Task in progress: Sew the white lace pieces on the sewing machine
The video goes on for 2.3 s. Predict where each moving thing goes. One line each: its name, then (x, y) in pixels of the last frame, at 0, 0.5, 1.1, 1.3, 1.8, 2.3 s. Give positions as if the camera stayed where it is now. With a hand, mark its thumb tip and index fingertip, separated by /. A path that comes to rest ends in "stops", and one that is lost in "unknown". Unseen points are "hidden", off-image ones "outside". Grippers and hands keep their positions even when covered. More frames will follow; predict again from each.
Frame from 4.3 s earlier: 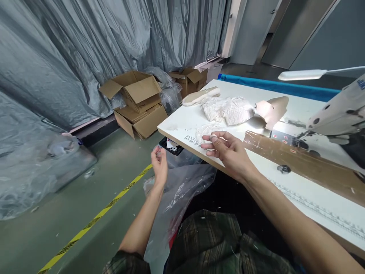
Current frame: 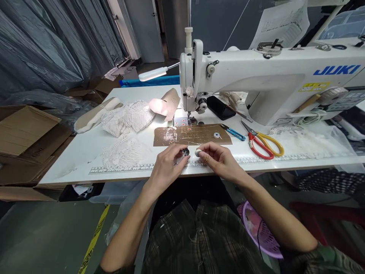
metal bobbin case: (185, 152) (185, 171) (181, 175) (183, 177) (178, 176) (167, 191)
bobbin wound with white thread: (198, 153) (187, 171) hidden hidden hidden hidden
left hand: (189, 158)/(190, 149) (190, 177)/(188, 165) (183, 179)/(181, 170) (185, 180)/(182, 169) (180, 181)/(173, 174) (170, 195)/(165, 187)
right hand: (198, 154)/(198, 154) (189, 178)/(192, 172) (195, 173)/(195, 176) (191, 171)/(192, 173) (206, 144)/(204, 138) (216, 144)/(218, 142)

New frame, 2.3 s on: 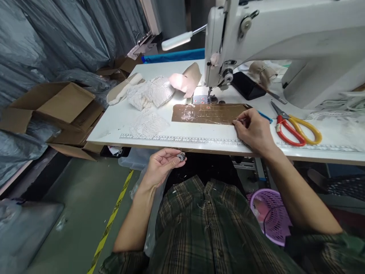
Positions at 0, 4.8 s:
right hand: (235, 123)/(237, 121) (229, 112)/(225, 107)

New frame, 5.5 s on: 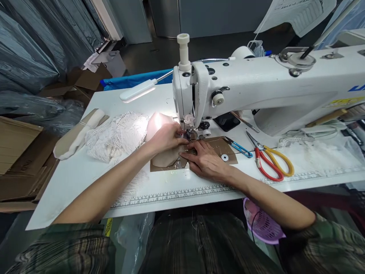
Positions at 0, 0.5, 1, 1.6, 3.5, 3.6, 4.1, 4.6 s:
beige fabric piece: (164, 137) (168, 130) (171, 127) (169, 122) (156, 124) (151, 126) (146, 116) (145, 120)
right hand: (190, 162)/(181, 155) (190, 159)/(186, 150) (192, 156)/(187, 150) (193, 156)/(188, 146) (195, 156)/(188, 147) stops

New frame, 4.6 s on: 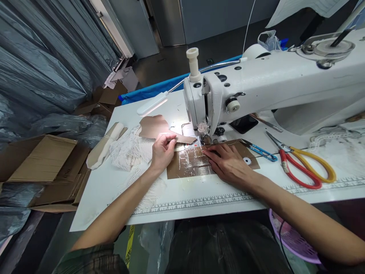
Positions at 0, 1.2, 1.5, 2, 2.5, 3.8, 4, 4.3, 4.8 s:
beige fabric piece: (160, 129) (159, 131) (159, 131) (171, 118) (182, 115) (181, 124) stops
clear plastic bag: (155, 245) (155, 245) (155, 245) (155, 245) (155, 245) (155, 245) (155, 245) (155, 245) (165, 250)
left hand: (175, 141)/(176, 138) (171, 144)/(173, 138) (172, 144)/(172, 137) (176, 132)/(176, 129) (193, 136)/(186, 130) (92, 154)/(88, 148) (98, 158)/(98, 153) (91, 171)/(85, 163) outside
right hand: (212, 162)/(204, 153) (212, 162)/(203, 153) (212, 162)/(204, 153) (212, 162)/(204, 153) (211, 163)/(203, 154) (212, 165)/(205, 155) (212, 165)/(205, 156) (214, 165)/(207, 155) (185, 237)/(177, 226)

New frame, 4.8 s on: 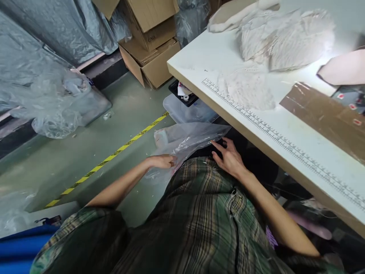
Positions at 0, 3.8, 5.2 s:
beige fabric piece: hidden outside (345, 111)
clear plastic bag: (182, 146) (252, 147) hidden
right hand: (214, 153)/(212, 143) outside outside/(345, 120)

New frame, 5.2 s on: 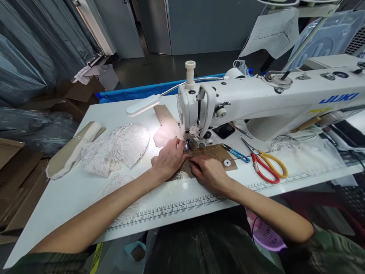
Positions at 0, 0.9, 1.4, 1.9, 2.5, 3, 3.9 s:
beige fabric piece: (184, 164) (184, 160) (183, 156) (178, 146) (175, 137) (173, 149) (168, 144)
left hand: (189, 153)/(185, 147) (187, 157)/(186, 156) (187, 160)/(186, 159) (189, 160)/(187, 152) (187, 152)/(185, 145) (179, 156)/(177, 153) (162, 150)/(159, 157)
right hand: (192, 164)/(189, 164) (194, 167)/(189, 156) (194, 164)/(188, 153) (198, 160)/(191, 154) (202, 153)/(196, 152) (206, 140)/(204, 142) (207, 144)/(202, 144)

